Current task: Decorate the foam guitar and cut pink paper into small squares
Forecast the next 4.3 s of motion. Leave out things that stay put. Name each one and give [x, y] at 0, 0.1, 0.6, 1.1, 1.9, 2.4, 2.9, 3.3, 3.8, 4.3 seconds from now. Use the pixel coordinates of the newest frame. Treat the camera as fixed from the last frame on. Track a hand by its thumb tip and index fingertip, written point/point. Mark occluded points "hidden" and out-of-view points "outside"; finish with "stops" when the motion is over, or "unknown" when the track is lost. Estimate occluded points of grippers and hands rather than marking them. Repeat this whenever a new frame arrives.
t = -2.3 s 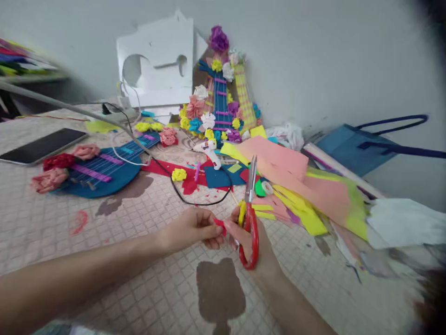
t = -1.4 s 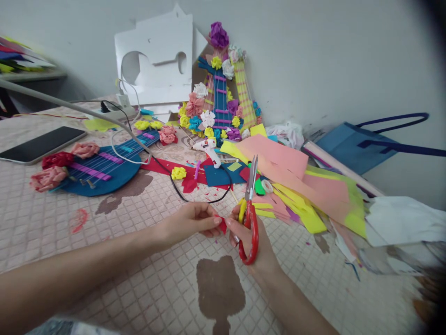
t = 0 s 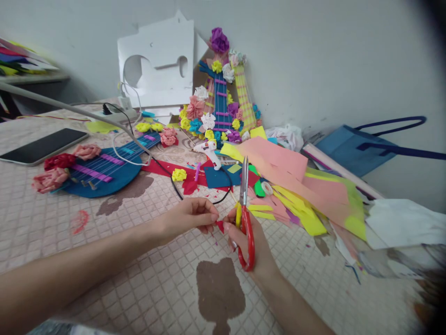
red and yellow handled scissors: [244, 211] [244, 211] [243, 211] [246, 210] [241, 211] [240, 211] [225, 222] stops
small red paper piece: [220, 225] [220, 225] [220, 227] [216, 224] [218, 215] [213, 202] [201, 183] stops
left hand: [221, 218]/[216, 219] [221, 217]/[216, 219] [222, 224]/[217, 221] [221, 216]/[214, 221] [221, 215]/[211, 218] [215, 200]/[209, 207] [201, 183]/[195, 188] stops
right hand: [224, 224]/[230, 220] [225, 224]/[230, 219] [223, 224]/[229, 222] [230, 215]/[233, 221] [220, 223]/[228, 223] [227, 217]/[227, 224] [214, 228]/[220, 236] [209, 232]/[217, 236] [210, 234]/[219, 238] [209, 233]/[221, 238]

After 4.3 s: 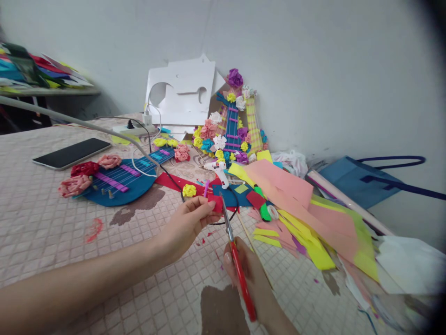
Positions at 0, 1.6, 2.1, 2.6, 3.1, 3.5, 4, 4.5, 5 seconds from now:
red and yellow handled scissors: [233, 247] [236, 247] [236, 246] [234, 247] [235, 249] [234, 248] [234, 248] [236, 246] [248, 240]
small red paper piece: [216, 204] [217, 201] [215, 201] [214, 201] [212, 202] [212, 202] [210, 203] [216, 200] [222, 221]
left hand: [215, 203]/[209, 208] [218, 201]/[210, 203] [217, 200]/[211, 203] [215, 200]/[212, 203] [214, 202]/[208, 202] [214, 202]/[208, 202] [213, 201]/[206, 202] [216, 200]/[208, 203] [226, 218]/[218, 223]
right hand: [220, 256]/[229, 262] [223, 255]/[233, 262] [223, 256]/[233, 262] [224, 255]/[234, 264] [222, 255]/[228, 263] [223, 257]/[233, 265] [224, 257]/[234, 268] [229, 254]/[226, 261] [232, 245]/[236, 250]

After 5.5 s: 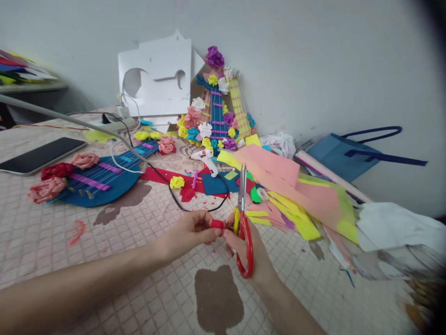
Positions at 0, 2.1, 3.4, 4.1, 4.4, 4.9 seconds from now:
red and yellow handled scissors: [242, 216] hidden [221, 230] stops
small red paper piece: [217, 225] [196, 191] stops
left hand: [225, 232]/[216, 233] [201, 193]/[192, 198] stops

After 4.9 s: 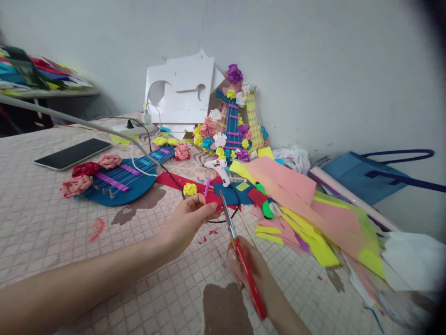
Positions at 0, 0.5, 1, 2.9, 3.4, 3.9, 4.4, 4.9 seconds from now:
red and yellow handled scissors: [236, 244] [238, 242] [240, 239] hidden hidden [238, 243] [254, 234] [254, 234]
small red paper piece: [214, 202] [215, 204] [216, 206] [215, 202] [215, 202] [215, 202] [228, 234] [233, 245]
left hand: [219, 204]/[207, 207] [219, 206]/[210, 208] [220, 207]/[212, 209] [220, 205]/[211, 207] [220, 205]/[210, 208] [220, 204]/[211, 207] [233, 235]/[222, 236] [235, 253]/[239, 243]
right hand: [224, 252]/[232, 260] [232, 247]/[232, 260] [233, 244]/[233, 256] unknown

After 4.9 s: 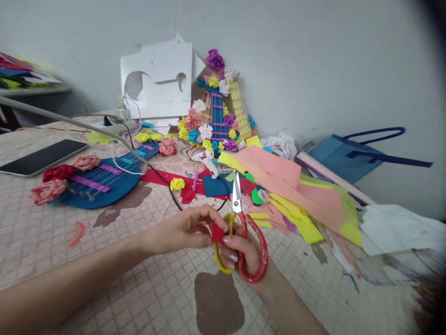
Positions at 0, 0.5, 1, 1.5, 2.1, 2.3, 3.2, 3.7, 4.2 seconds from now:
red and yellow handled scissors: [239, 221] [237, 221] [247, 217] [226, 232] [224, 233] [224, 233] [225, 233] [224, 232] hidden
small red paper piece: [217, 234] [211, 245] [215, 226] [202, 193] [202, 194] [202, 194] [200, 191] [198, 188] [200, 194]
left hand: [218, 241]/[223, 231] [221, 239]/[215, 237] [219, 226]/[210, 229] [202, 194]/[196, 197] [203, 194]/[197, 197] [202, 194]/[196, 196] [198, 189]/[196, 194] [195, 186]/[192, 189] [200, 192]/[197, 197]
right hand: [225, 238]/[227, 235] [219, 238]/[224, 233] [225, 228]/[231, 228] [216, 238]/[219, 248] [211, 240]/[222, 247] [212, 239]/[223, 246] [210, 245]/[224, 247] [210, 244]/[224, 248] unknown

